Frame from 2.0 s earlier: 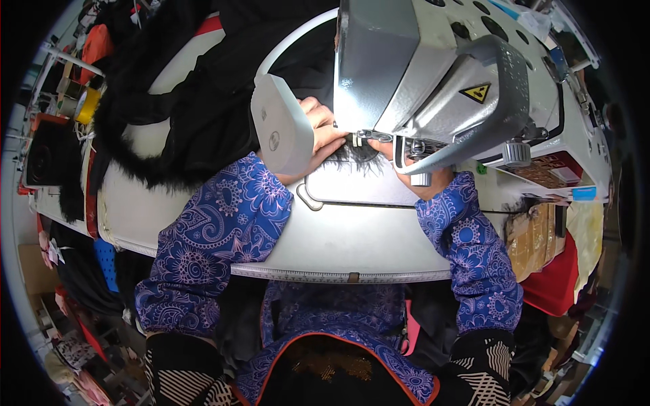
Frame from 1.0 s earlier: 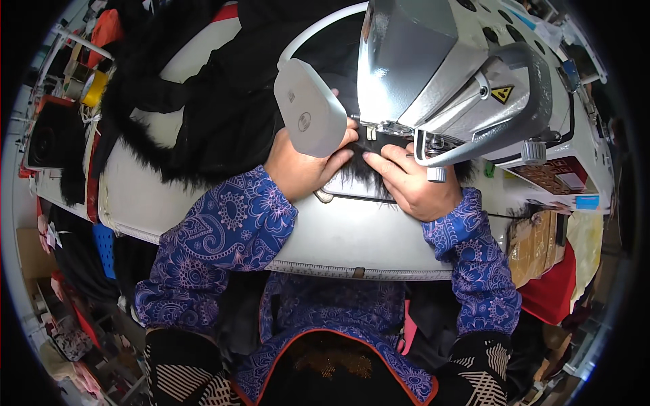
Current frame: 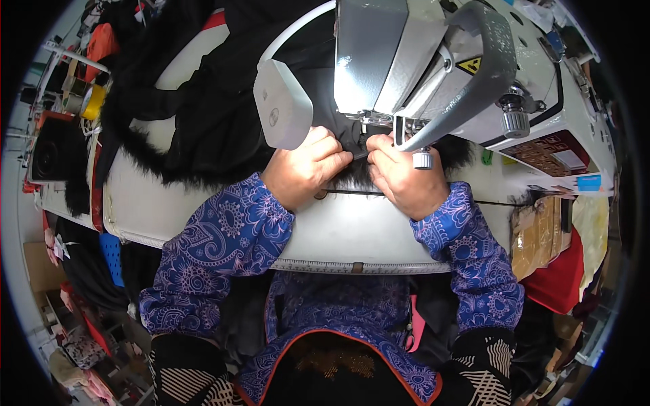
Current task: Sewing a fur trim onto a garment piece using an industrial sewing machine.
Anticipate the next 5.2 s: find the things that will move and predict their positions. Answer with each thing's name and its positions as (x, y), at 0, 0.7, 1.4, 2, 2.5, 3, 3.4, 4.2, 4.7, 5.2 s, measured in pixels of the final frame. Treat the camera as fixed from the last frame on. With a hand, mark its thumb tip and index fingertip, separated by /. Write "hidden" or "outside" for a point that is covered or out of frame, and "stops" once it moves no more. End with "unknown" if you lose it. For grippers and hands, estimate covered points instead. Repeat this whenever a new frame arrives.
left hand: (333, 170)/(345, 156) (330, 160)/(344, 151) (334, 143)/(346, 130) (333, 134)/(346, 125) (340, 166)/(353, 157) (348, 170)/(360, 159) (341, 167)/(346, 156) (340, 169)/(347, 159) (348, 147)/(348, 140) (341, 140)/(350, 131)
right hand: (373, 165)/(372, 156) (388, 169)/(374, 160) (372, 144)/(371, 139) (377, 140)/(370, 132) (407, 165)/(399, 155) (392, 174)/(380, 163) (391, 175)/(381, 166) (388, 171)/(378, 159) (383, 151)/(379, 143) (380, 151)/(384, 143)

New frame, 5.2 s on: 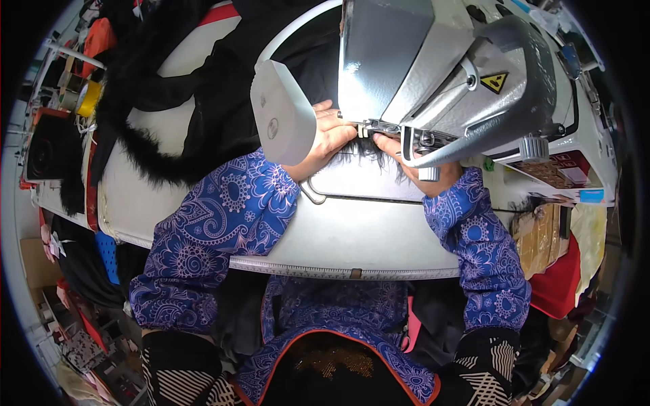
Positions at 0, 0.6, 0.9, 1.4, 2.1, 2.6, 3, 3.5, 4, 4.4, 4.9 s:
black fur trim strip: (160, 167) (163, 165) (163, 165) (174, 162) (173, 167) (171, 169) (174, 170) (172, 165) (170, 158) stops
left hand: (346, 141)/(355, 132) (345, 140)/(359, 131) (343, 133)/(356, 124) (338, 165)/(348, 156) (341, 164)/(351, 153) (337, 164)/(342, 156) (342, 164)/(347, 157) (341, 156)/(349, 150) (347, 137)/(351, 129) (346, 136)/(350, 129) (347, 132)/(347, 126)
right hand: (384, 153)/(388, 145) (382, 153)/(384, 144) (385, 146)/(388, 139) (412, 158)/(404, 149) (387, 172)/(383, 162) (393, 176)/(382, 166) (385, 170)/(384, 160) (393, 173)/(378, 164) (383, 145)/(376, 136) (390, 144)/(377, 134) (389, 142)/(376, 132)

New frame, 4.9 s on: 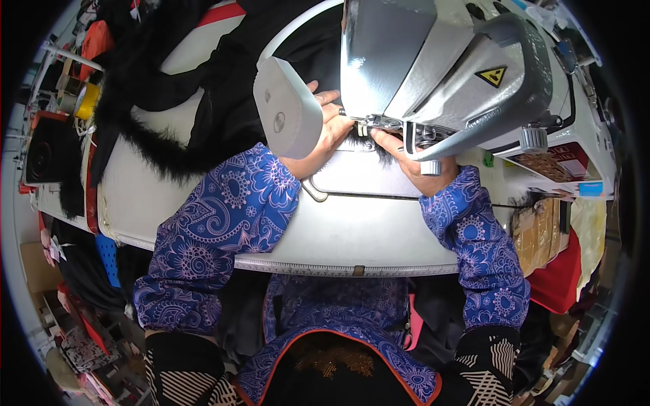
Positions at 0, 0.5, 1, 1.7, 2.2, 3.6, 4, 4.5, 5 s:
black fabric garment piece: (238, 81) (241, 82) (244, 81) (243, 80) (244, 81) (244, 72) (247, 72) stops
black fur trim strip: (170, 159) (177, 151) (180, 151) (181, 149) (182, 151) (179, 148) (180, 143) (179, 151) (178, 151)
left hand: (345, 130)/(345, 124) (335, 152)/(343, 142) (338, 152)/(348, 140) (340, 149)/(354, 141) (340, 150)/(350, 143) (337, 133)/(339, 125) (323, 141)/(324, 129) (340, 151)/(349, 139) (343, 148)/(352, 136)
right hand: (387, 140)/(374, 129) (418, 162)/(410, 151) (387, 161)/(382, 147) (389, 160)/(388, 147) (395, 168)/(384, 157) (394, 141)/(381, 129) (410, 154)/(404, 146) (387, 163)/(379, 148) (389, 155)/(383, 144)

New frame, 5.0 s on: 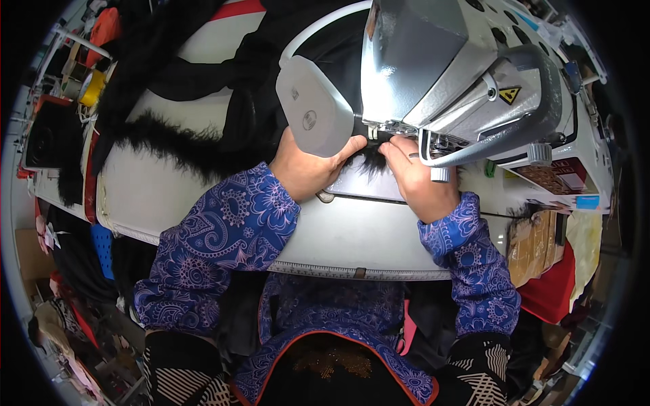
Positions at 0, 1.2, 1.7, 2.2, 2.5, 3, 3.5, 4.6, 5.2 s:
black fabric garment piece: (262, 73) (258, 69) (259, 67) (258, 67) (259, 66) (264, 66) (270, 56) (264, 59) (264, 58)
black fur trim strip: (183, 145) (176, 145) (177, 144) (176, 144) (176, 145) (186, 155) (182, 156) (178, 161) (177, 161)
left hand: (348, 152)/(358, 140) (355, 141)/(358, 131) (357, 138)/(358, 130) (356, 133)/(354, 127) (339, 139)/(340, 129) (353, 165)/(361, 152) (337, 160)/(350, 144) (332, 175)/(344, 160) (347, 160)/(353, 154)
right hand: (392, 161)/(386, 150) (390, 157)/(380, 145) (393, 156)/(380, 140) (393, 152)/(380, 137) (398, 155)/(388, 141) (401, 175)/(382, 160) (381, 171)/(378, 158) (380, 167)/(380, 159) (386, 164)/(380, 156)

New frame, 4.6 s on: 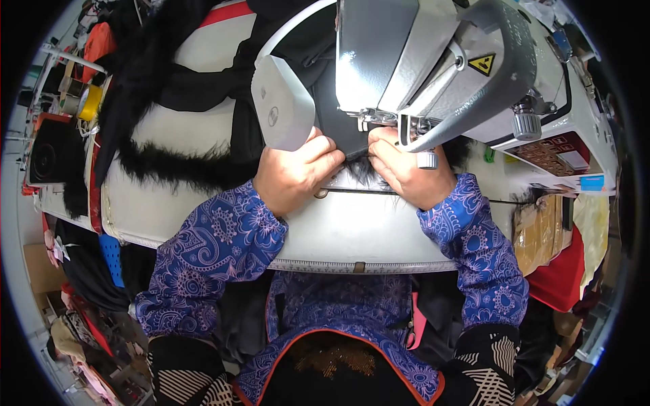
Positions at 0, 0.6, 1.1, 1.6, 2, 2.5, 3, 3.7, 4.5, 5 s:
black fabric garment piece: (254, 61) (254, 59) (255, 55) (256, 54) (261, 50) (256, 65) (256, 69) (258, 70) (255, 54) (259, 48)
left hand: (330, 171)/(341, 155) (344, 155)/(349, 148) (343, 134)/(349, 127) (345, 132)/(350, 125) (332, 130)/(331, 112) (331, 168)/(338, 157) (326, 163)/(332, 154) (329, 179)/(337, 169) (342, 146)/(342, 138) (338, 135)/(347, 127)
right hand: (378, 160)/(377, 151) (384, 157)/(377, 149) (383, 142)/(375, 135) (385, 138)/(377, 129) (397, 141)/(392, 134) (393, 170)/(385, 158) (376, 170)/(371, 155) (377, 173)/(374, 165) (386, 159)/(369, 147) (391, 143)/(374, 133)

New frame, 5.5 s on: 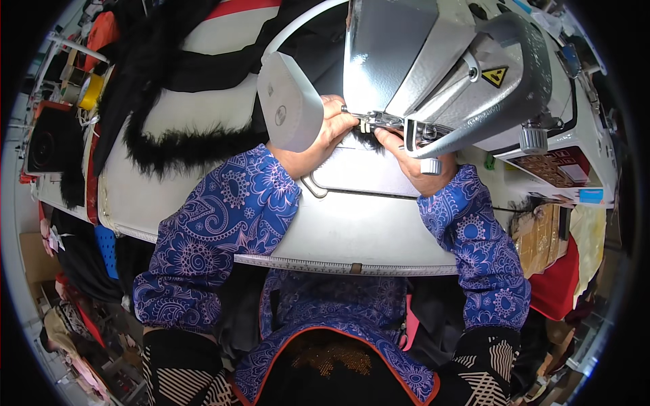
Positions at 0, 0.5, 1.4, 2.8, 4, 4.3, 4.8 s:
black fabric garment piece: (266, 43) (266, 43) (318, 56) (324, 60) (317, 49) (317, 49) (322, 51)
black fur trim strip: (173, 149) (172, 148) (185, 154) (186, 157) (183, 150) (181, 150) (191, 142)
left hand: (344, 131)/(350, 124) (347, 122)/(351, 118) (337, 171)/(345, 159) (340, 170)/(347, 158) (343, 132)/(342, 123) (341, 132)/(342, 125) (330, 163)/(331, 150)
right hand: (388, 140)/(378, 132) (386, 137)/(377, 129) (397, 181)/(378, 169) (393, 174)/(384, 166) (404, 154)/(401, 155) (404, 146)/(393, 135) (420, 159)/(413, 148)

